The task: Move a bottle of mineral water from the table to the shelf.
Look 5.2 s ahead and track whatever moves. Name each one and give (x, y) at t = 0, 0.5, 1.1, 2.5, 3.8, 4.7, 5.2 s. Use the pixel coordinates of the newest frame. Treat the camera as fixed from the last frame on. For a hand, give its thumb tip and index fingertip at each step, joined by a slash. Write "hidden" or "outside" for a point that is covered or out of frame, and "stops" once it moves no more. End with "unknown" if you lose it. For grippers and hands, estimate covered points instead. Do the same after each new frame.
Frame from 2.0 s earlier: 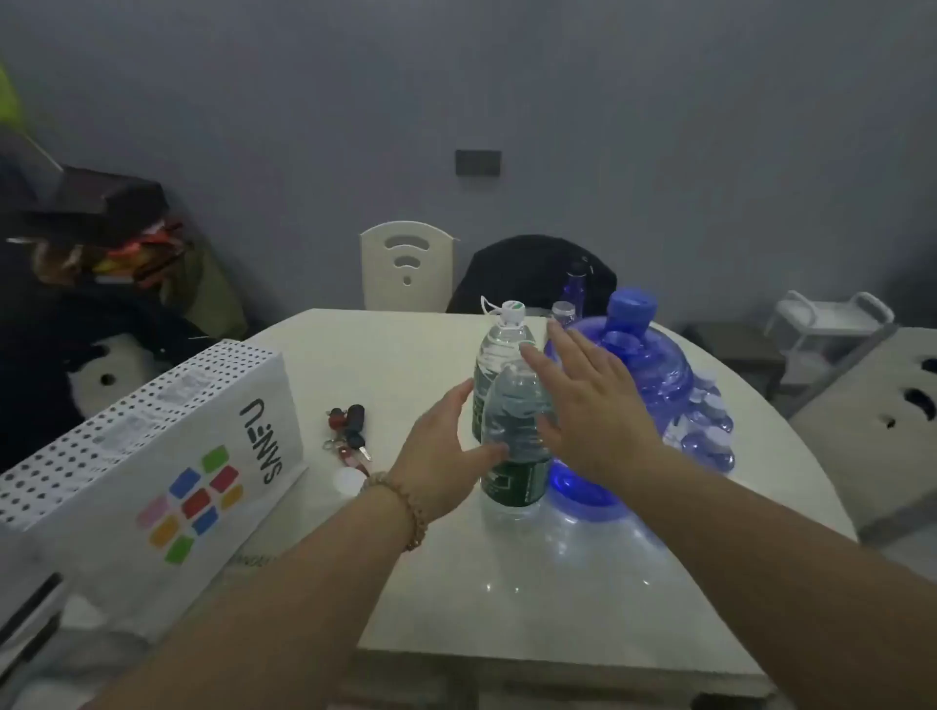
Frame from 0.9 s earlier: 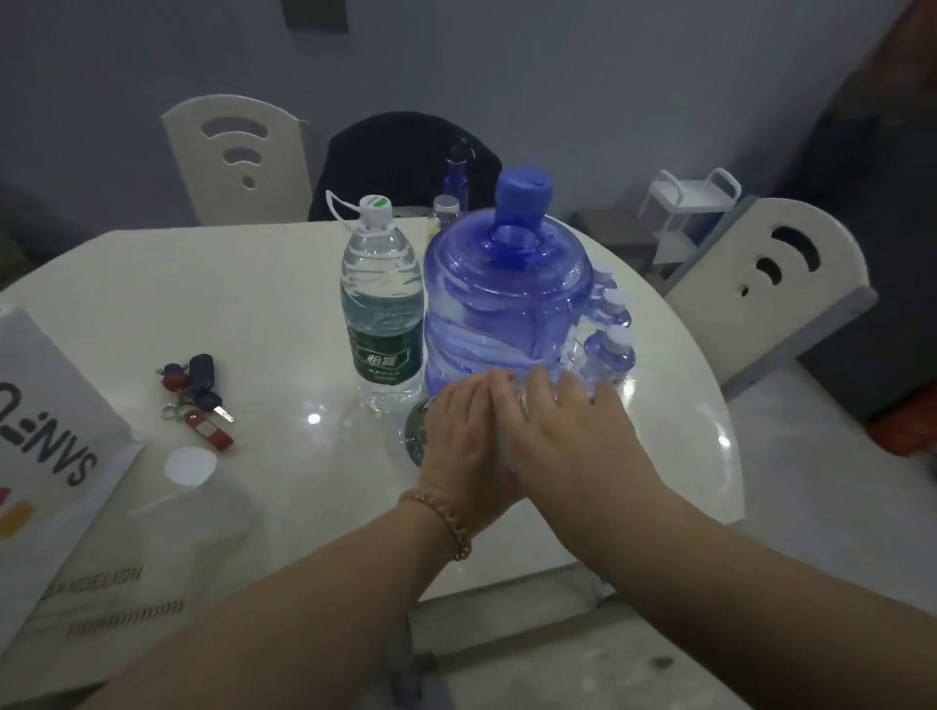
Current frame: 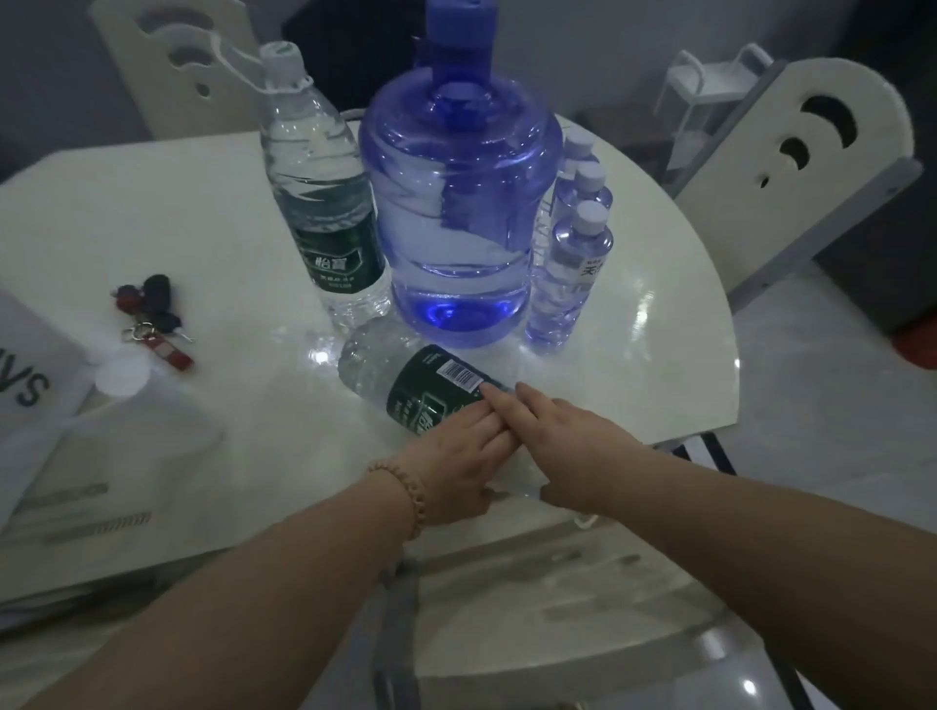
large green-label water bottle: (447, 400) (442, 404) (584, 398) outside outside (765, 37) (752, 56)
left hand: (493, 487)/(520, 411) (422, 432)/(470, 350) (544, 427)/(570, 344) outside (841, 37)/outside (738, 59)/(768, 45) (726, 73)/(754, 60)
right hand: (535, 484)/(483, 379) (484, 494)/(467, 368) (646, 491)/(606, 350) outside (879, 45)/outside (764, 59)/(784, 24) (748, 75)/(759, 58)

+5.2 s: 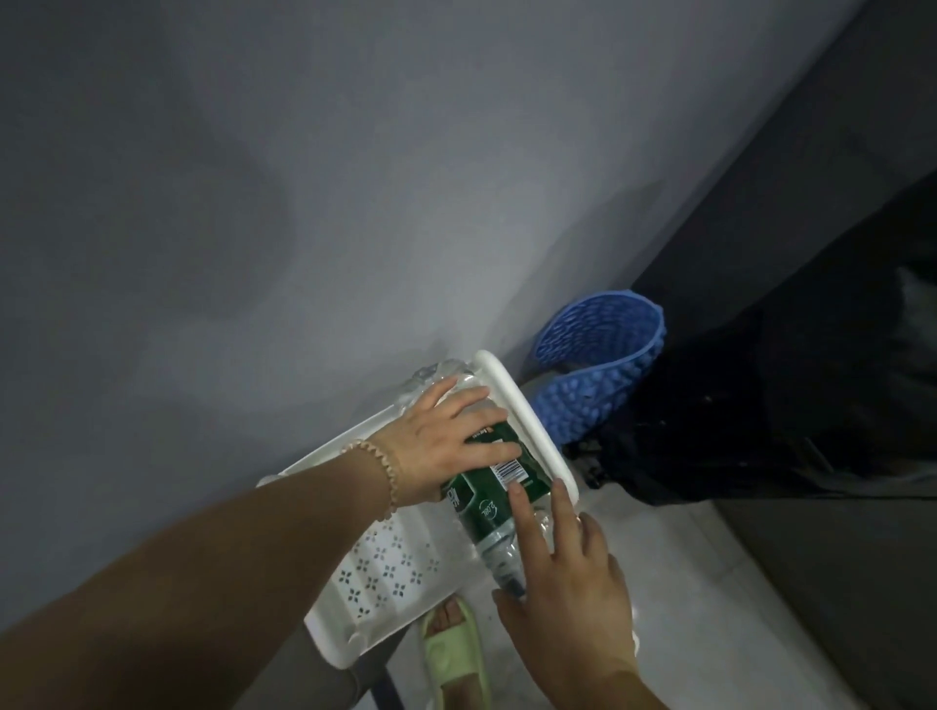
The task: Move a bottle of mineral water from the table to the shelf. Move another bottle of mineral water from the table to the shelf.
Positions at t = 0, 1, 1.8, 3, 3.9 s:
large green-label water bottle: (490, 490) (487, 489) (465, 510) stops
left hand: (437, 492)/(509, 440) (469, 571)/(473, 469) unknown
right hand: (485, 623)/(516, 487) (555, 667)/(562, 546) unknown

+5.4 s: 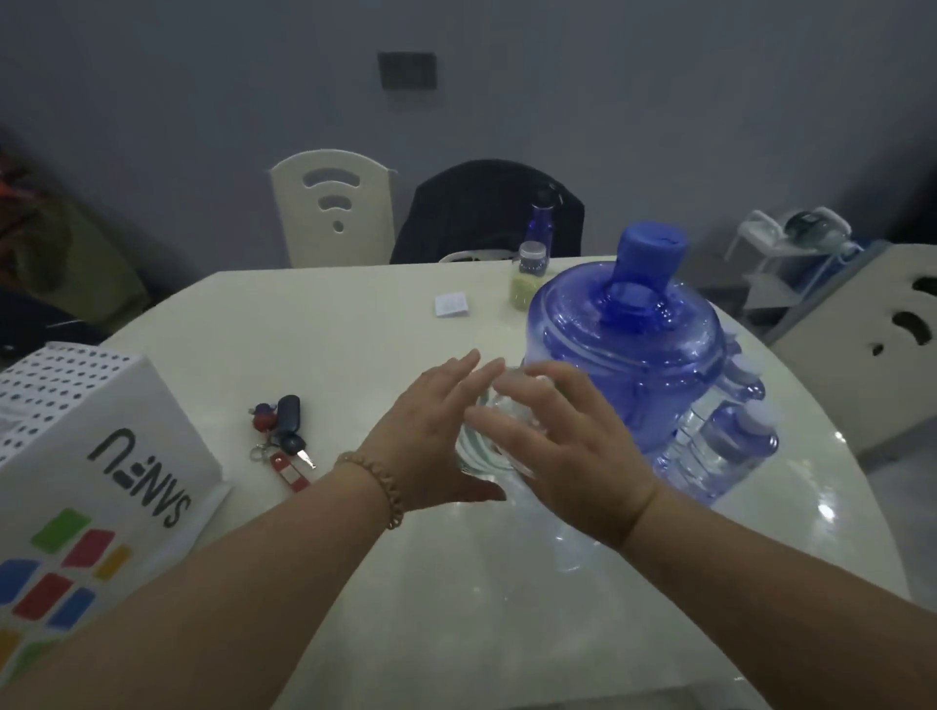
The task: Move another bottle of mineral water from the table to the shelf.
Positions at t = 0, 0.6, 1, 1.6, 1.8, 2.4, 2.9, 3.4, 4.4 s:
large green-label water bottle: (495, 432) (532, 539) (541, 585) (562, 577) (565, 572) (778, 633) outside outside outside
left hand: (511, 490)/(501, 364) (605, 656)/(630, 574) (655, 663)/(655, 565) (538, 614)/(560, 515) (534, 606)/(565, 512) (742, 680)/(752, 563) outside outside outside
right hand: (497, 449)/(476, 399) outside/(609, 618) outside/(618, 585) (607, 675)/(595, 545) (606, 674)/(588, 537) outside/(826, 585) outside outside outside

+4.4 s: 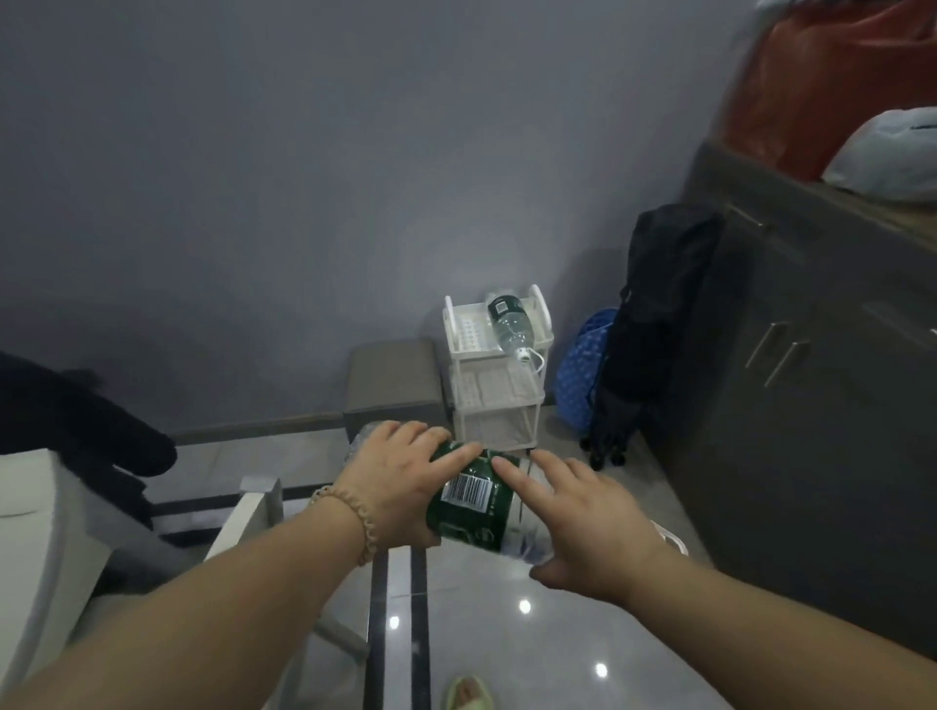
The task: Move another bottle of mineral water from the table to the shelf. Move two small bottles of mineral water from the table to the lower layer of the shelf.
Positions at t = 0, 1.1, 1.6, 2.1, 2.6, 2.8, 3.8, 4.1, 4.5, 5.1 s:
large green-label water bottle: (480, 498) (479, 317) (474, 316) (481, 325) stops
left hand: (454, 537)/(479, 440) (466, 312)/(497, 288) (456, 306)/(495, 297) (465, 319)/(499, 306) (470, 310)/(497, 300) (465, 309)/(493, 300) (477, 301)/(470, 246) (363, 362)/(340, 283) unknown
right hand: (528, 567)/(499, 449) (480, 329)/(501, 287) (457, 316)/(493, 291) (468, 326)/(495, 294) (461, 322)/(491, 296) (462, 328)/(487, 298) (496, 305)/(487, 255) (370, 371)/(357, 292) outside unknown

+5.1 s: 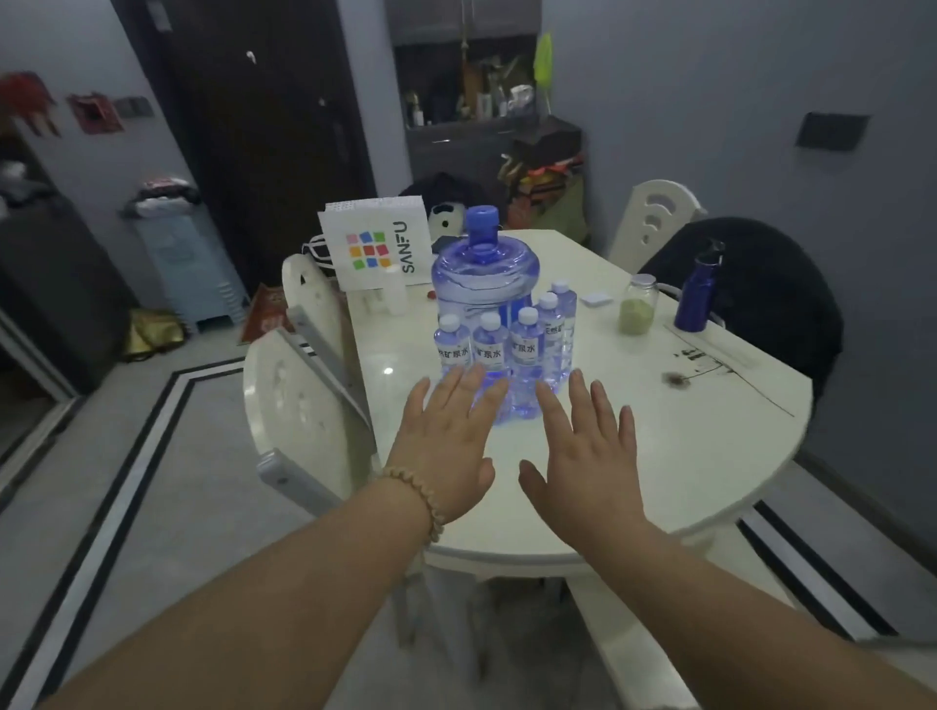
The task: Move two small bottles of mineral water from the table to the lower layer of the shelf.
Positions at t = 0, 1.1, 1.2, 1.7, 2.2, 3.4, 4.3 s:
small clear water bottle: (454, 356) (466, 356) (461, 364) (442, 415) (443, 449) (565, 461) hidden
small clear water bottle: (490, 356) (491, 370) (486, 378) (484, 430) (487, 461) (606, 508) hidden
left hand: (494, 448)/(504, 367) (452, 358)/(468, 316) (442, 372)/(461, 333) (427, 447)/(448, 424) (432, 508)/(434, 491) (546, 537)/(570, 470) unknown
right hand: (516, 454)/(544, 375) (475, 364)/(477, 326) (471, 378)/(468, 343) (465, 479)/(472, 433) (457, 512)/(479, 469) (541, 559)/(584, 515) unknown

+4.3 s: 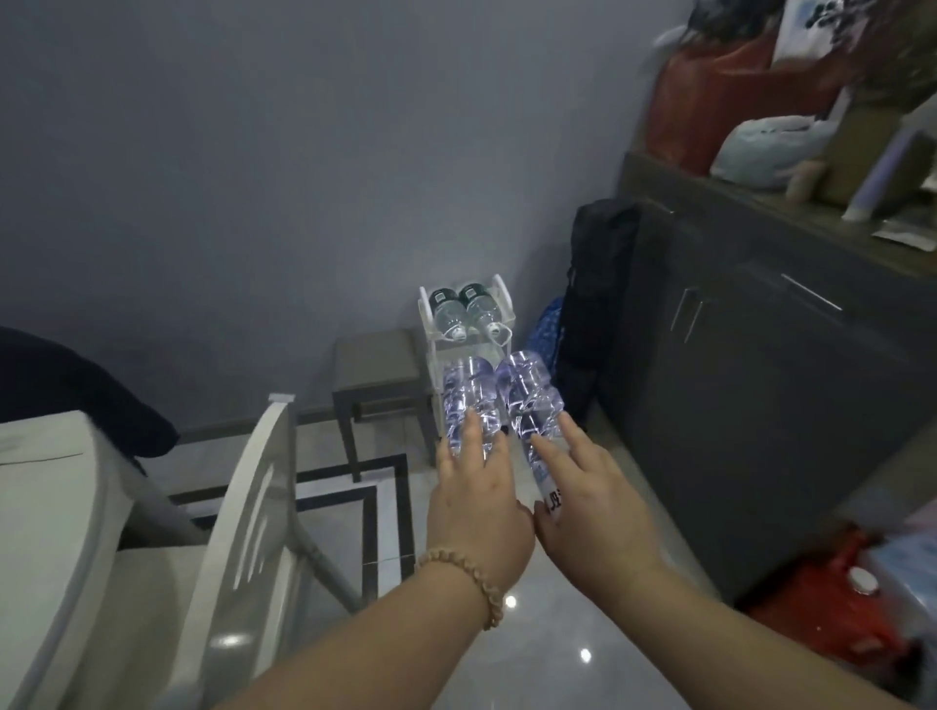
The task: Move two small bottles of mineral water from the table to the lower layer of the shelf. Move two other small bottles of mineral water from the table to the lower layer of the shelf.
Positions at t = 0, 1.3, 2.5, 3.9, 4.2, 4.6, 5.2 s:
small clear water bottle: (471, 417) (493, 335) (479, 362) (476, 325) (476, 325) hidden hidden
small clear water bottle: (534, 417) (509, 331) (494, 360) (486, 321) (486, 321) hidden hidden
left hand: (519, 491)/(500, 413) (505, 377)/(495, 359) (488, 382)/(488, 366) (476, 384)/(470, 371) (475, 342)/(467, 314) (444, 337)/(431, 279) outside
right hand: (534, 509)/(531, 435) (507, 382)/(504, 366) (492, 386)/(490, 366) (480, 385)/(478, 365) (481, 333)/(474, 309) (458, 307)/(444, 274) outside

